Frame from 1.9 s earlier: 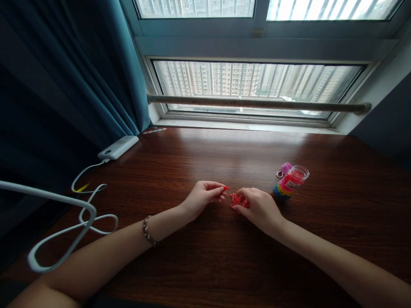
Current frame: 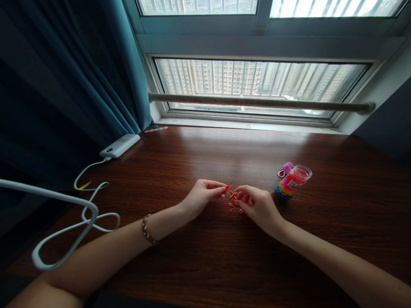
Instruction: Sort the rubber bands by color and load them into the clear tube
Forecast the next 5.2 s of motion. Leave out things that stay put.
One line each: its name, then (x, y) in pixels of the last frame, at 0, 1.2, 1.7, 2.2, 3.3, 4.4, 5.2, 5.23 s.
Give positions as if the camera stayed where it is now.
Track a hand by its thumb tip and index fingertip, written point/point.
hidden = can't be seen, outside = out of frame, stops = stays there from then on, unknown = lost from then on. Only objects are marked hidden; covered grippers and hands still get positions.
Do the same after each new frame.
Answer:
bunch of red rubber bands: (227, 187) (227, 188) (232, 197) (233, 196) (299, 169) hidden hidden hidden
left hand: (227, 190)/(230, 190) (227, 190)/(229, 190) (234, 201)/(237, 205) (233, 199)/(236, 201) (230, 192)/(233, 188) (231, 194)/(236, 195) (231, 200)/(238, 197) (231, 200)/(237, 196)
right hand: (238, 201)/(234, 196) (234, 206)/(230, 200) (236, 205)/(232, 207) (237, 204)/(232, 203) (305, 166)/(300, 168) (303, 187)/(288, 170) (307, 169)/(301, 165) (308, 166)/(302, 163)

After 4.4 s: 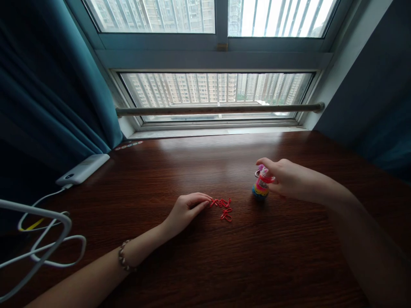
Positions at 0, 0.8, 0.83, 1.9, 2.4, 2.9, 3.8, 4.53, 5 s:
left hand: (208, 203)/(214, 203) (210, 209)/(216, 205) (210, 209)/(216, 204) (207, 204)/(205, 206) (206, 206)/(209, 204) (208, 208)/(208, 199) (208, 206)/(210, 207) (212, 211)/(211, 210) (209, 206)/(207, 211)
right hand: (270, 184)/(256, 171) (267, 168)/(263, 165) (266, 166)/(263, 164) (232, 206)/(232, 210) (239, 220)/(238, 220) (236, 211)/(234, 213) (240, 213)/(236, 218) (230, 215)/(231, 212) (229, 217)/(231, 221)

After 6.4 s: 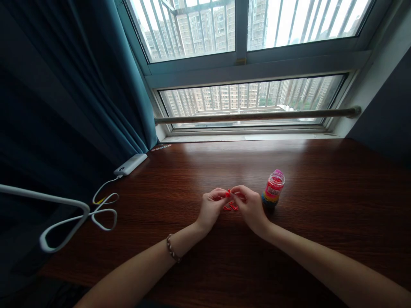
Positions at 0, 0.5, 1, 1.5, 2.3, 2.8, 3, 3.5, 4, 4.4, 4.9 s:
bunch of red rubber bands: (228, 193) (229, 192) (229, 195) (230, 195) (275, 176) (275, 175) (278, 174) (276, 177) (276, 177) (276, 177) hidden
bunch of red rubber bands: (231, 207) (231, 207) (231, 207) (231, 207) (231, 205) (233, 207) (233, 207) (232, 201) (228, 184) (227, 180) (236, 187)
left hand: (233, 196)/(233, 196) (228, 194)/(228, 191) (229, 194)/(226, 194) (231, 197)/(229, 194) (227, 210)/(234, 201) (229, 208)/(231, 205) (228, 206)/(230, 206) (227, 201)/(228, 201) (226, 186)/(226, 187) (226, 182)/(226, 182) (234, 190)/(234, 191)
right hand: (233, 193)/(230, 195) (233, 194)/(229, 197) (231, 195)/(229, 197) (234, 195)/(231, 198) (282, 174)/(274, 176) (280, 173)/(273, 174) (283, 170)/(277, 171) (247, 202)/(246, 208) (238, 205)/(236, 199) (243, 206)/(239, 199) (235, 189)/(242, 185)

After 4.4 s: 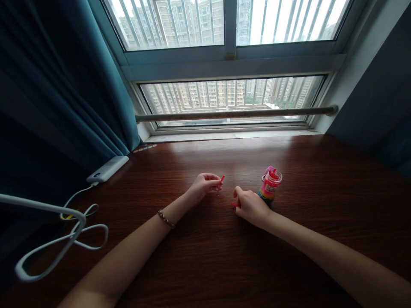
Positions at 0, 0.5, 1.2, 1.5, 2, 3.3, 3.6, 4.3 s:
bunch of red rubber bands: (222, 181) (232, 187) (228, 184) (218, 175) (205, 164) (211, 172) (208, 170) (207, 169)
left hand: (222, 182)/(222, 183) (231, 191)/(231, 191) (230, 189)/(229, 186) (220, 178)/(219, 175) (206, 166)/(204, 165) (211, 175)/(209, 175) (211, 173)/(208, 173) (209, 170)/(206, 171)
right hand: (240, 206)/(236, 200) (233, 190)/(239, 185) (233, 187)/(231, 187) (226, 179)/(221, 178) (220, 196)/(219, 197) unknown

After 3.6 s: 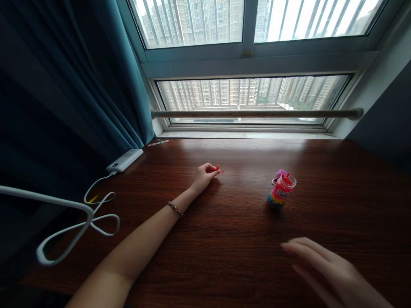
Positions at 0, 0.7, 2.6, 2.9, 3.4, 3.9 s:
bunch of red rubber bands: (218, 169) (217, 167) (230, 172) (234, 181) (236, 183) (236, 191)
left hand: (220, 172)/(217, 172) (219, 168)/(216, 169) (232, 177)/(226, 177) (236, 186)/(229, 185) (238, 189)/(232, 188) (237, 200)/(234, 195)
right hand: (302, 267)/(285, 245) (232, 193)/(226, 187) (278, 261)/(269, 255) (239, 191)/(238, 190) (240, 190)/(241, 191) (238, 195)/(238, 192)

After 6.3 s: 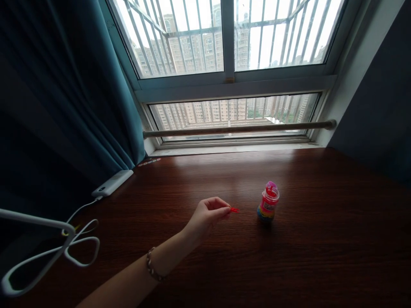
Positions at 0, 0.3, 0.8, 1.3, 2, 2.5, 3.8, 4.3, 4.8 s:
clear tube of colored rubber bands: (268, 205) (268, 205) (268, 205) (268, 205) (268, 205) (270, 204) (249, 190) (249, 192) (251, 194)
bunch of red rubber bands: (234, 210) (239, 205) (272, 188) (274, 189) (272, 190) (271, 190) hidden hidden hidden
left hand: (232, 209)/(229, 209) (238, 206)/(236, 204) (274, 190)/(275, 191) (279, 202)/(277, 203) (276, 209)/(273, 202) (271, 212)/(271, 188) (254, 196)/(250, 184) (254, 197)/(251, 184) (256, 200)/(253, 187)

